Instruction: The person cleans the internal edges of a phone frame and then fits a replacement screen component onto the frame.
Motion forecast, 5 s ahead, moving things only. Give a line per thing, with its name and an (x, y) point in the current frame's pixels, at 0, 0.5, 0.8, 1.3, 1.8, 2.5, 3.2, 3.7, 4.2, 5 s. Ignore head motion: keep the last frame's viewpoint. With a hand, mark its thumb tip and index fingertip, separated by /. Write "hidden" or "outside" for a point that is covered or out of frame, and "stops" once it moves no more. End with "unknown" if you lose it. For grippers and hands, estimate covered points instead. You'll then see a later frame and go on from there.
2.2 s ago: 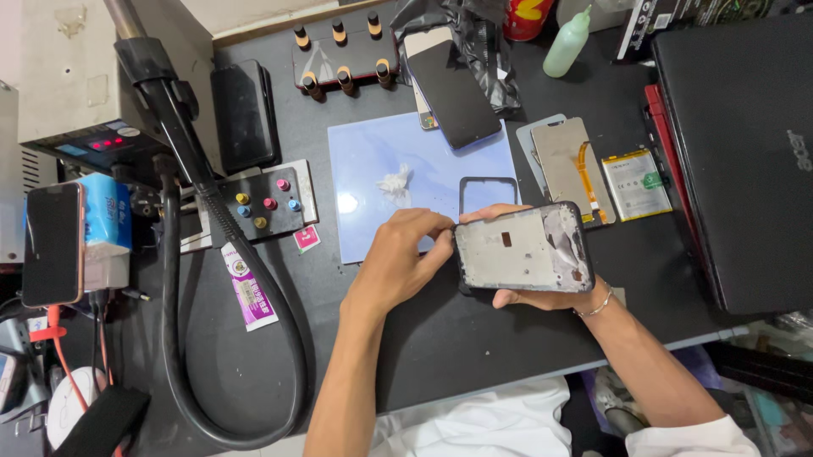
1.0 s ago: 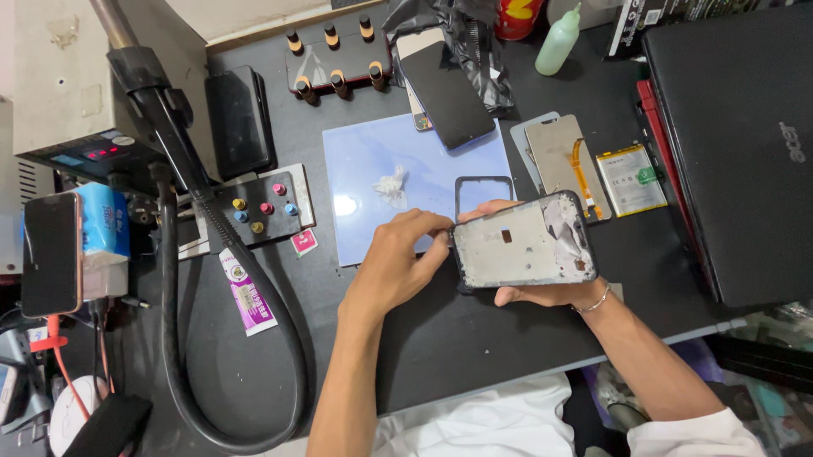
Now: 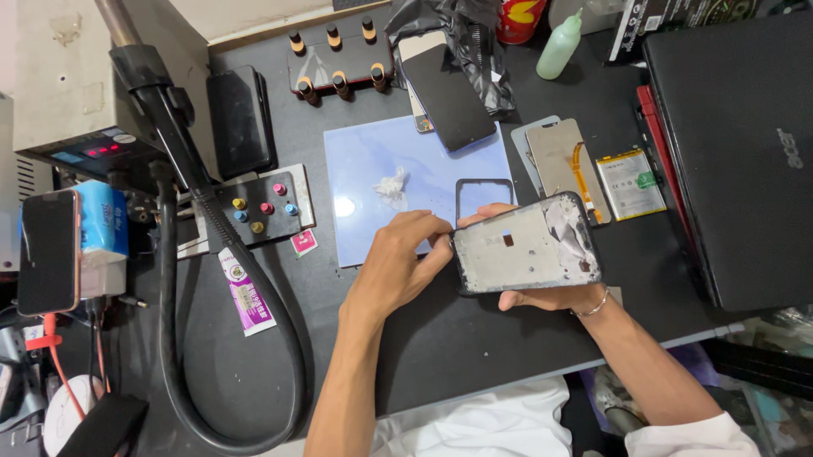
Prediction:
silver and black phone frame: (526, 248) (526, 244) (523, 252) (520, 254) (522, 248) (514, 254) (514, 252) (498, 267) (524, 240) (536, 231)
left hand: (445, 242)/(446, 232) (445, 238)/(451, 230) (448, 248)/(449, 233) (447, 244)/(448, 230) (446, 240)/(450, 228) (448, 235)/(449, 227) (445, 225)/(445, 222) stops
right hand: (499, 313)/(482, 213) (500, 308)/(482, 210) (492, 311)/(479, 216) (492, 313)/(479, 221) (495, 312)/(480, 214) (485, 311)/(476, 218) (484, 304)/(481, 211) (469, 306)/(470, 226) (488, 301)/(489, 200) (508, 293)/(495, 200)

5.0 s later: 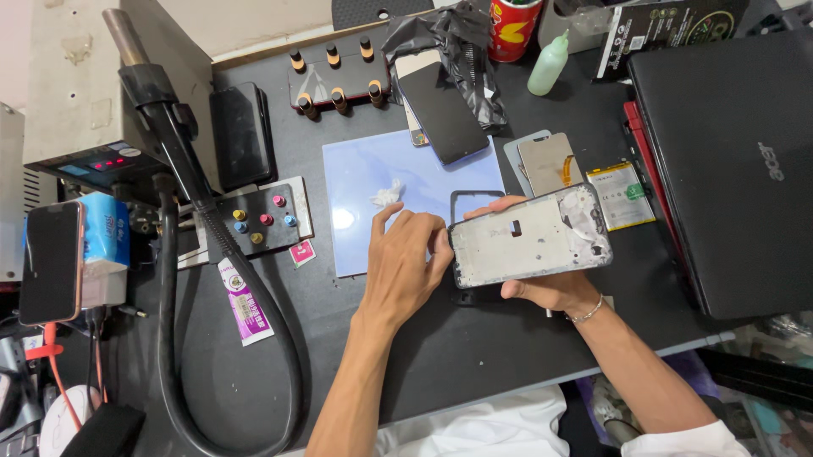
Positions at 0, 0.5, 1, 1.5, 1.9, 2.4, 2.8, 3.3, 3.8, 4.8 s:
silver and black phone frame: (530, 237) (529, 240) (531, 237) (544, 209) (527, 223) (503, 243) (515, 226) (530, 216) (514, 249) (523, 223)
left hand: (444, 235)/(440, 232) (428, 223)/(426, 222) (389, 216)/(389, 216) (436, 233)/(435, 228) (453, 248)/(452, 243) (452, 252)/(448, 249) (457, 253)/(453, 251) (454, 254)/(455, 249) (452, 253)/(452, 246) (457, 256)/(457, 250)
right hand: (503, 298)/(491, 208) (500, 300)/(490, 210) (511, 298)/(485, 207) (559, 260)/(512, 177) (518, 285)/(489, 193) (492, 310)/(476, 221) (509, 284)/(483, 208) (532, 273)/(498, 195) (497, 313)/(484, 224) (521, 277)/(500, 203)

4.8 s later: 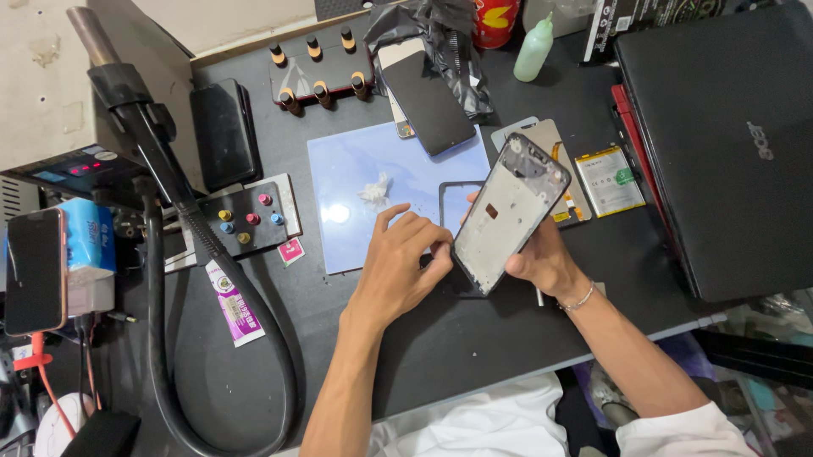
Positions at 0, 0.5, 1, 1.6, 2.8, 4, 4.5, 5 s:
right hand: (509, 268)/(488, 193) (509, 273)/(489, 190) (496, 282)/(483, 199) (523, 251)/(484, 196) (513, 260)/(486, 201) (502, 285)/(486, 204) (512, 270)/(485, 203) (518, 267)/(491, 197)

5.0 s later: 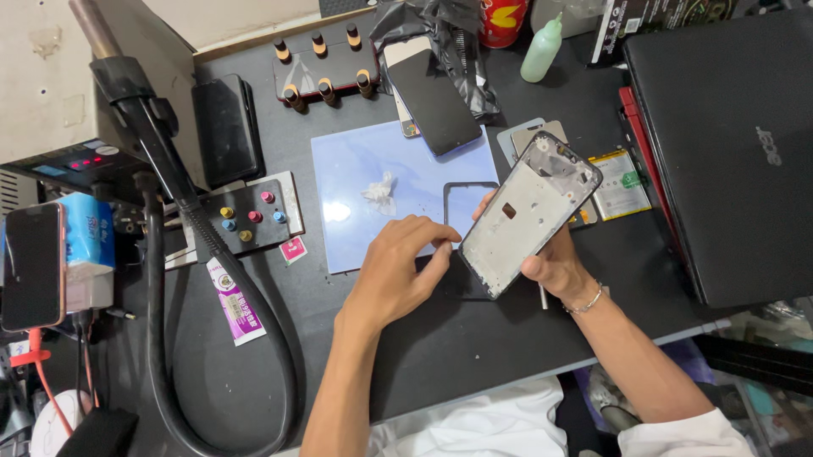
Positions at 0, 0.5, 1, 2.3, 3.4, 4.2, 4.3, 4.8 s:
silver and black phone frame: (530, 213) (513, 219) (521, 209) (513, 225) (521, 214) stops
right hand: (523, 269)/(495, 198) (502, 278)/(489, 200) (512, 261)/(491, 198) (502, 287)/(489, 203) (517, 270)/(495, 192) stops

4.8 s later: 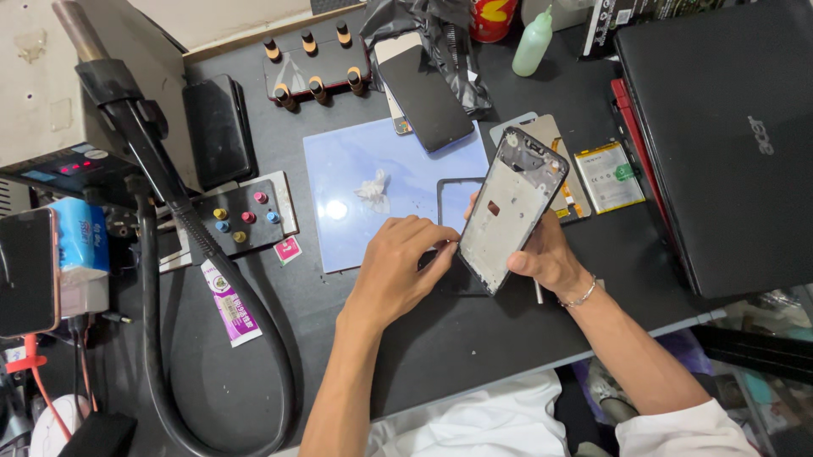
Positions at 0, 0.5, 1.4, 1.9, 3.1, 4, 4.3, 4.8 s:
right hand: (511, 262)/(484, 194) (508, 262)/(490, 189) (495, 273)/(479, 200) (497, 262)/(480, 197) (501, 263)/(482, 194) (501, 260)/(481, 193) stops

